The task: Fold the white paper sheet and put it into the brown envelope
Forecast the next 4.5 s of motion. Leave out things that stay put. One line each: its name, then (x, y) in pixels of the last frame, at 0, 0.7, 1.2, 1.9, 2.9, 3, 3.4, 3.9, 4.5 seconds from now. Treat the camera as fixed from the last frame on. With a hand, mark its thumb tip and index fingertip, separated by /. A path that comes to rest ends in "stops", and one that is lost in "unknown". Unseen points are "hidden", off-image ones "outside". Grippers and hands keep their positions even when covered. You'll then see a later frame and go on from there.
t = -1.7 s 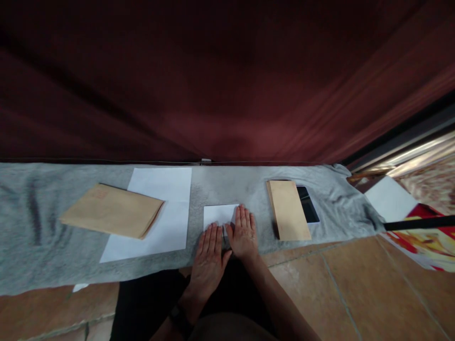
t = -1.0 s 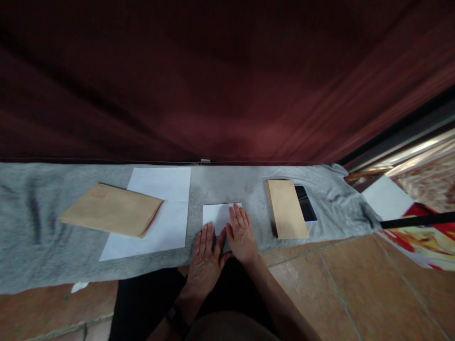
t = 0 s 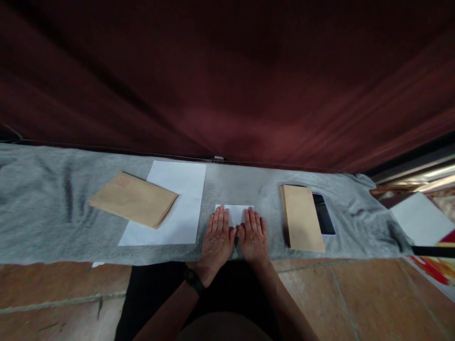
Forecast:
left hand: (232, 230)/(227, 212) (222, 235)/(221, 215) (229, 250)/(230, 230) (231, 253)/(230, 231) (233, 254)/(230, 231) (233, 254)/(229, 231) (232, 253)/(227, 230) (230, 251)/(226, 229) (226, 241)/(224, 225)
right hand: (242, 228)/(246, 212) (233, 238)/(234, 220) (236, 242)/(243, 222) (242, 246)/(244, 227) (240, 227)/(246, 209) (243, 227)/(249, 210) (248, 230)/(255, 213) (248, 235)/(248, 218) (252, 228)/(256, 215)

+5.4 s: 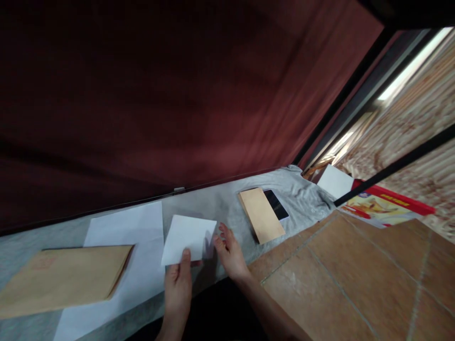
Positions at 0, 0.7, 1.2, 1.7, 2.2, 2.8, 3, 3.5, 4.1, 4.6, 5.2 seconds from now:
small folded white paper: (190, 240) (204, 244) stops
left hand: (190, 251)/(195, 250) (191, 259)/(182, 247) (186, 266)/(182, 256) (209, 257)/(202, 239) (205, 256)/(199, 239) (199, 257)/(194, 238) (196, 256)/(186, 239) (193, 258)/(185, 239) (203, 259)/(197, 242) (197, 262)/(190, 244) (202, 262)/(198, 242)
right hand: (215, 239)/(217, 226) (225, 240)/(223, 227) (203, 255)/(206, 235) (207, 253)/(207, 235) (215, 248)/(216, 230) (209, 251)/(211, 232) (214, 249)/(215, 230) (216, 249)/(218, 230) (215, 248)/(214, 230) (211, 253)/(211, 233) (218, 250)/(218, 232)

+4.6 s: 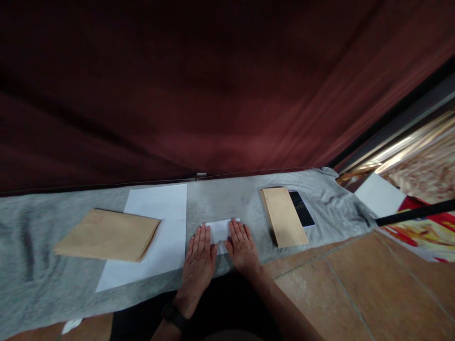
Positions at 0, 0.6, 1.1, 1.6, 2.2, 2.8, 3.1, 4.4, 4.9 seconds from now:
small folded white paper: (221, 237) (221, 237) (221, 237) (221, 237) (221, 237) (221, 237) (221, 237) (223, 234) (236, 226)
left hand: (213, 247)/(209, 229) (218, 249)/(217, 230) (220, 252)/(223, 232) (220, 247)/(219, 229) (216, 246)/(212, 228) (225, 269)/(224, 248) (226, 270)/(228, 250) (226, 264)/(224, 241) (218, 236)/(220, 233)
right hand: (227, 242)/(230, 224) (235, 241)/(237, 224) (224, 245)/(223, 228) (229, 237)/(229, 222) (238, 237)/(238, 220) (230, 263)/(223, 245) (232, 250)/(229, 231) (242, 232)/(238, 234) (226, 246)/(219, 242)

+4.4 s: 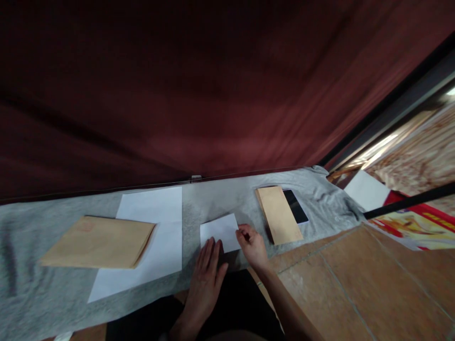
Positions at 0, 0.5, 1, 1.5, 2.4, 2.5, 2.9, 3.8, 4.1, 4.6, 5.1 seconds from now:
small folded white paper: (220, 235) (232, 226) (219, 233) stops
left hand: (224, 264)/(221, 242) (215, 237)/(217, 234) (202, 237)/(196, 226) (199, 243)/(205, 227) (219, 241)/(215, 224) (219, 241)/(214, 224) (219, 241)/(210, 224) (212, 242)/(207, 226) (210, 244)/(204, 227) (211, 254)/(211, 235) (222, 266)/(220, 243)
right hand: (239, 231)/(234, 234) (223, 247)/(216, 243) (226, 243)/(223, 229) (223, 238)/(223, 222) (226, 239)/(229, 220) (227, 239)/(231, 220) (231, 239)/(236, 220) (223, 238)/(225, 220) (228, 236)/(229, 220) (236, 236)/(234, 220) (223, 252)/(220, 234)

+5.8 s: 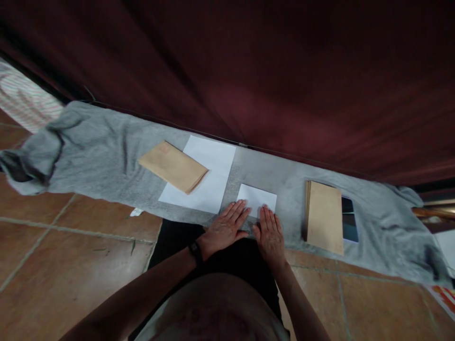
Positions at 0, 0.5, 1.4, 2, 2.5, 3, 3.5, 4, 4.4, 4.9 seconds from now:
left hand: (247, 235)/(250, 212) (247, 235)/(250, 211) (258, 208)/(258, 189) (250, 214)/(249, 194) (249, 213)/(246, 194) (251, 214)/(246, 193) (249, 215)/(248, 194) (248, 213)/(252, 196) (248, 211)/(245, 192) (248, 211)/(246, 192)
right hand: (254, 227)/(261, 210) (258, 229)/(267, 212) (254, 206)/(258, 192) (259, 207)/(268, 195) (259, 207)/(269, 194) (258, 205)/(269, 193) stops

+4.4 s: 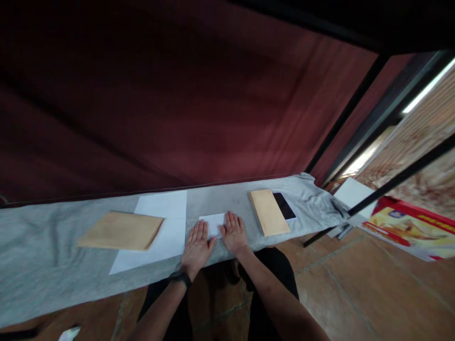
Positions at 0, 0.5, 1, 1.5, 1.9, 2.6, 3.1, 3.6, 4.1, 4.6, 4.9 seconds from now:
left hand: (214, 238)/(206, 224) (214, 239)/(207, 224) (212, 237)/(208, 225) (218, 235)/(215, 219) (216, 235)/(207, 219) (205, 237)/(206, 221) (207, 238)/(208, 223) (210, 238)/(213, 222) (212, 236)/(212, 220) (211, 235)/(206, 219) (208, 235)/(203, 219)
right hand: (221, 227)/(226, 215) (223, 227)/(228, 215) (219, 227)/(219, 217) (218, 231)/(217, 218) (226, 228)/(227, 215) (236, 223)/(235, 219) (232, 220)/(233, 225) (235, 219)/(235, 220) (215, 231)/(216, 219) (223, 228)/(227, 214) (227, 227)/(231, 214)

